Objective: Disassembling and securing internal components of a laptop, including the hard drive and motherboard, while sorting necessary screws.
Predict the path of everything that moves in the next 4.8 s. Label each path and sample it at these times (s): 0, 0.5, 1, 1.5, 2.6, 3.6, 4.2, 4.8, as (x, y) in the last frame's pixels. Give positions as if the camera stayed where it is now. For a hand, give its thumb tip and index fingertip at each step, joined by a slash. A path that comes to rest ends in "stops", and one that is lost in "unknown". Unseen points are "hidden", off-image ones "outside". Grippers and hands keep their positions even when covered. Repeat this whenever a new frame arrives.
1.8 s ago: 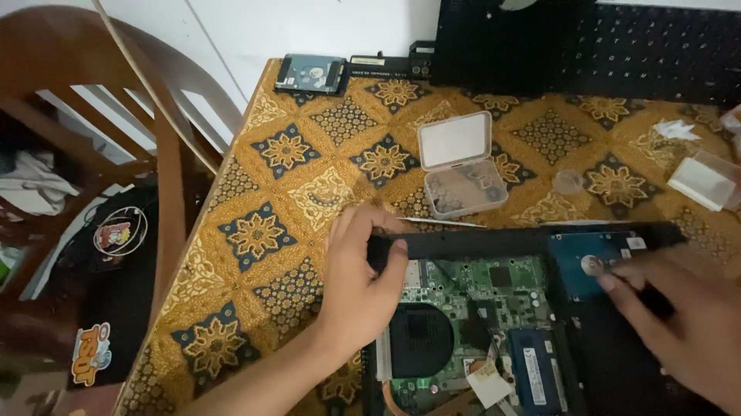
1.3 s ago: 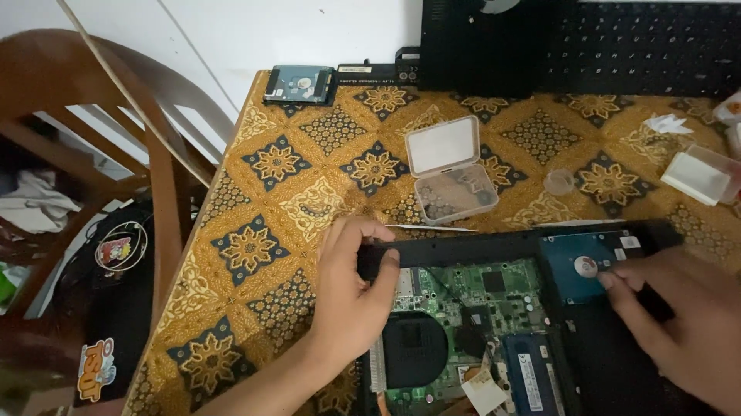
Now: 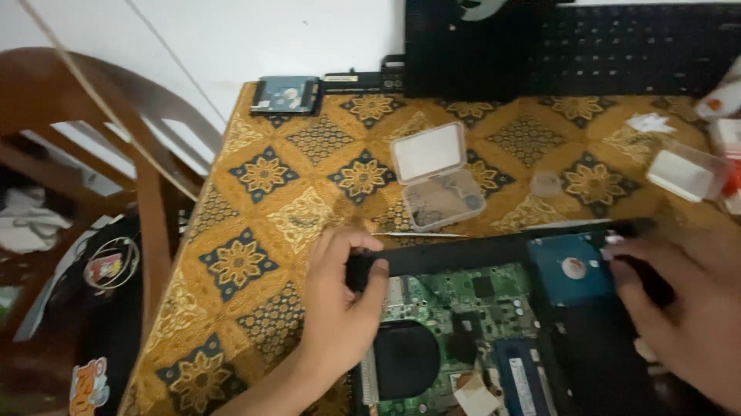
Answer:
blue hard drive: (575, 267) (565, 270) (565, 269) (576, 270) (599, 267) (595, 269) (588, 270) (588, 271)
left hand: (380, 261)/(381, 250) (383, 262)/(383, 249) (385, 264)/(384, 247) (385, 268)/(388, 254) (595, 320)/(594, 265) (571, 275)/(547, 244) (553, 252)/(548, 233) (569, 262)/(542, 239)
right hand: (623, 264)/(614, 245) (575, 282)/(532, 246) (563, 290)/(529, 250) (595, 277)/(555, 246) (610, 344)/(629, 305) (645, 316)/(656, 288) (647, 309)/(700, 255) (598, 290)/(664, 218)

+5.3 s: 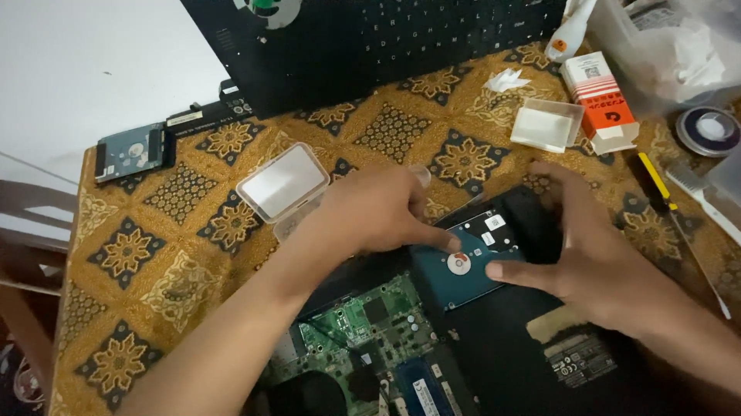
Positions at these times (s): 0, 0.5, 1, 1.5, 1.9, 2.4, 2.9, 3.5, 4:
blue hard drive: (468, 258) (474, 256) (479, 261) (477, 257) (494, 266) (481, 253) (561, 293) (519, 210) outside
left hand: (461, 246)/(392, 228) (433, 213)/(404, 234) (451, 280)/(422, 300) (431, 264)/(420, 274) (468, 244)/(454, 270) (454, 233)/(457, 242) (504, 261)/(493, 271) (456, 244)/(454, 235) (257, 344)/(263, 316)
right hand: (488, 263)/(532, 166) (513, 250)/(531, 172) (507, 246)/(513, 186) (503, 248)/(501, 193) (492, 293)/(472, 219) (511, 342)/(520, 185) (631, 316)/(669, 191) (598, 232)/(571, 180) outside

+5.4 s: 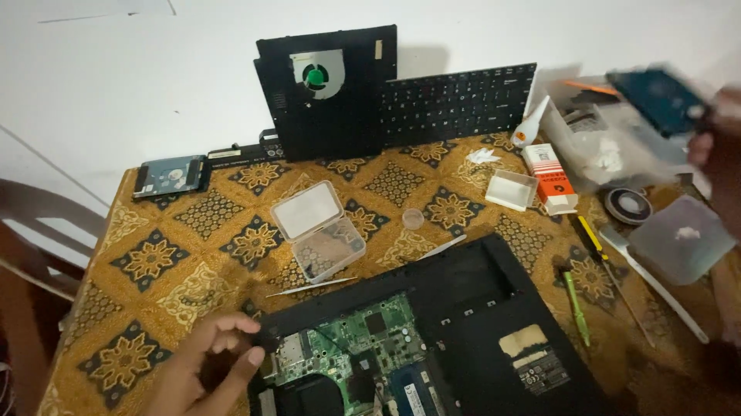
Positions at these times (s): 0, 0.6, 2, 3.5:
blue hard drive: (660, 101) (696, 208) hidden hidden
right hand: (709, 112)/(724, 108) outside (658, 194)/(664, 185) (622, 227)/(627, 226)

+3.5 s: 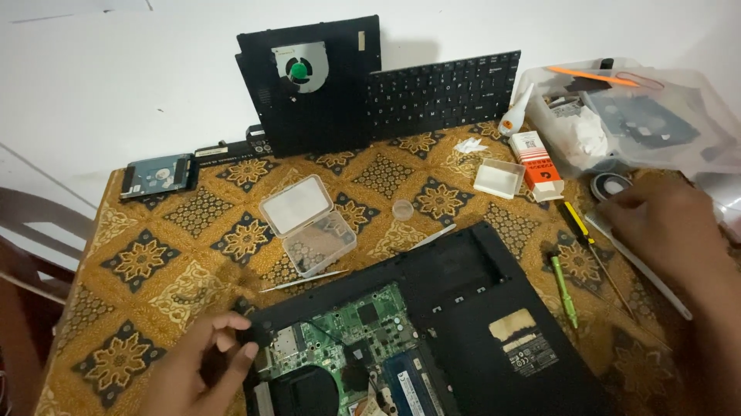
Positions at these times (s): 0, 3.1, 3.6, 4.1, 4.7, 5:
blue hard drive with black end strips: (157, 174) (157, 174) (157, 164) (126, 155) (189, 191) (398, 337)
left hand: (253, 345)/(250, 329) (181, 179)/(148, 161) (188, 172)/(150, 158) (151, 154)/(124, 152) (228, 246)/(181, 161) outside/(412, 292)
right hand: (606, 207)/(611, 207) (550, 242)/(551, 233) (553, 262)/(552, 248) (541, 259)/(552, 283) (531, 270)/(529, 272) (458, 369)/(433, 291)

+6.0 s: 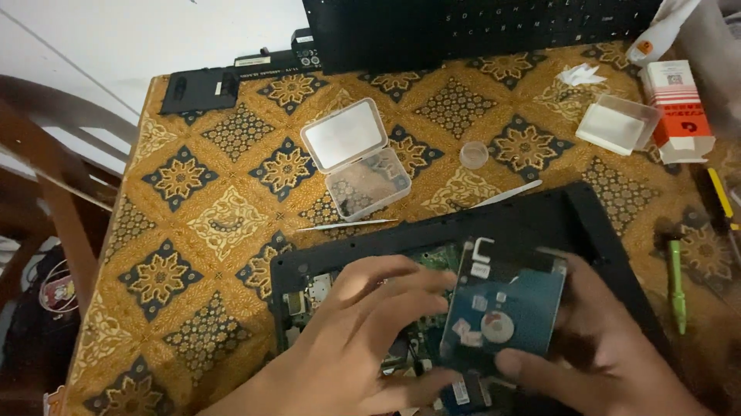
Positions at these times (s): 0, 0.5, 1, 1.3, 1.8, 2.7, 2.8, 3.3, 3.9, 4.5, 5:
blue hard drive with black end strips: (505, 310) (558, 224) (533, 237) (527, 237) (523, 241) stops
left hand: (453, 372)/(446, 298) (428, 337)/(444, 303) (433, 328)/(443, 309) (434, 332)/(443, 308) (434, 333)/(442, 309) (436, 326)/(442, 306) (434, 323)/(440, 304) (441, 332)/(441, 318) (439, 329)/(437, 320) (436, 329)/(437, 322) (437, 335)/(440, 329)
right hand: (491, 323)/(529, 199) (548, 238)/(612, 194) (521, 240)/(561, 172) (516, 237)/(545, 184) (519, 238)/(561, 178) (526, 272)/(579, 194) (526, 271)/(577, 193) (532, 265)/(577, 194) (527, 271)/(576, 195) (521, 271)/(571, 192) (517, 272)/(564, 194)

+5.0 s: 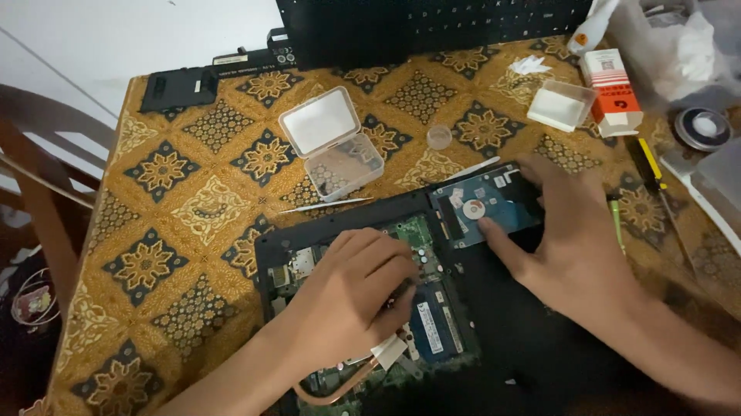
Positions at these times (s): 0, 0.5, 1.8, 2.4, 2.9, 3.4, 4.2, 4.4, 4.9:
right hand: (484, 229)/(520, 160) (487, 231)/(523, 160) (483, 232)/(513, 158) (495, 234)/(517, 165) (494, 230)/(515, 165) (496, 233)/(519, 167) (502, 222)/(524, 164) (503, 220)/(525, 165) (510, 228)/(527, 185)

